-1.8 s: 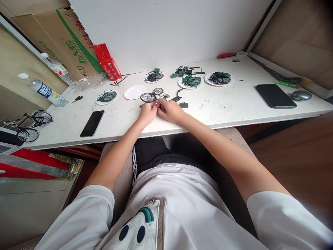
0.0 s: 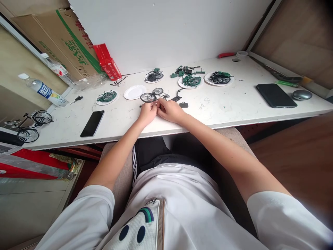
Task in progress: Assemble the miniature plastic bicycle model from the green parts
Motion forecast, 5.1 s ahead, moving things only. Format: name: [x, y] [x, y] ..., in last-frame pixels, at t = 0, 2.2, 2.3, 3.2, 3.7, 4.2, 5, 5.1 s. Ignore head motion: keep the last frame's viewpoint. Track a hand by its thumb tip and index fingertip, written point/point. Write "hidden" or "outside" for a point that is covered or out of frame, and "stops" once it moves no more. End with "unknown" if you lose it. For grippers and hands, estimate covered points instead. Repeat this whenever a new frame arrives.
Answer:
miniature bicycle model: [154, 100] [150, 96] [150, 96] [150, 96] [145, 94] [142, 93] [129, 92] [130, 93]
right hand: [159, 109]/[157, 107] [159, 106]/[159, 103] [159, 106]/[159, 102] [161, 103]/[161, 95] [174, 85]/[179, 69] [186, 77]/[188, 69] [180, 83]/[176, 87] [178, 86]/[174, 90]

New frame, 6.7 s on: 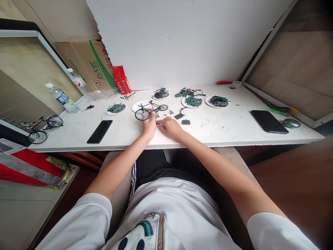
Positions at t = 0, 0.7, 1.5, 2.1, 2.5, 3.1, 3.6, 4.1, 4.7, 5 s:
miniature bicycle model: [148, 112] [149, 112] [154, 112] [157, 112] [157, 113] [146, 110] [147, 110] [149, 111] [151, 111] [151, 112]
left hand: [154, 111]/[153, 109] [154, 111]/[153, 110] [160, 113]/[158, 111] [166, 115]/[164, 112] [167, 115]/[165, 112] [153, 108]/[151, 110] [155, 109]/[152, 111] [157, 110]/[154, 111] [159, 112]/[156, 112] [159, 113]/[156, 112]
right hand: [159, 126]/[157, 123] [167, 118]/[163, 119] [166, 113]/[165, 112] stops

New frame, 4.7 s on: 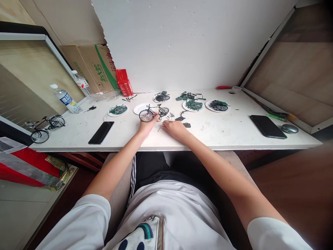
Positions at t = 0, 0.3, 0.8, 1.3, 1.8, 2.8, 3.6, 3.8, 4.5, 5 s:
left hand: [160, 115]/[157, 114] [161, 115]/[158, 115] [166, 120]/[163, 119] [166, 119]/[163, 120] [167, 120]/[163, 119] [166, 120]/[162, 119] [166, 119]/[163, 119] [165, 118]/[162, 118] [163, 116]/[159, 116] [163, 117]/[159, 115]
right hand: [163, 127]/[166, 127] [165, 121]/[164, 120] [166, 116]/[166, 118] [166, 119]/[165, 120] [165, 118]/[166, 120] [165, 117]/[166, 122] [165, 119]/[166, 122] [167, 115]/[167, 121] [170, 112]/[170, 115] [169, 115]/[168, 116]

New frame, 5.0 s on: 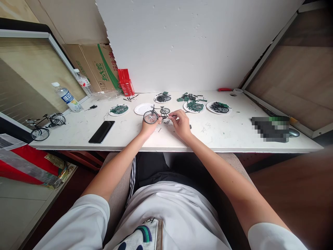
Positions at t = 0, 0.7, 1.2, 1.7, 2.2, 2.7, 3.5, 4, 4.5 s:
left hand: [164, 117]/[160, 116] [164, 119]/[160, 118] [162, 118]/[160, 116] [157, 119]/[159, 116] stops
right hand: [170, 116]/[169, 117] [168, 116]/[171, 123] [166, 120]/[167, 124] [165, 115]/[164, 122] [163, 121]/[166, 126] [165, 118]/[165, 124] [164, 115]/[164, 124] [163, 116]/[164, 127] [164, 118]/[166, 124]

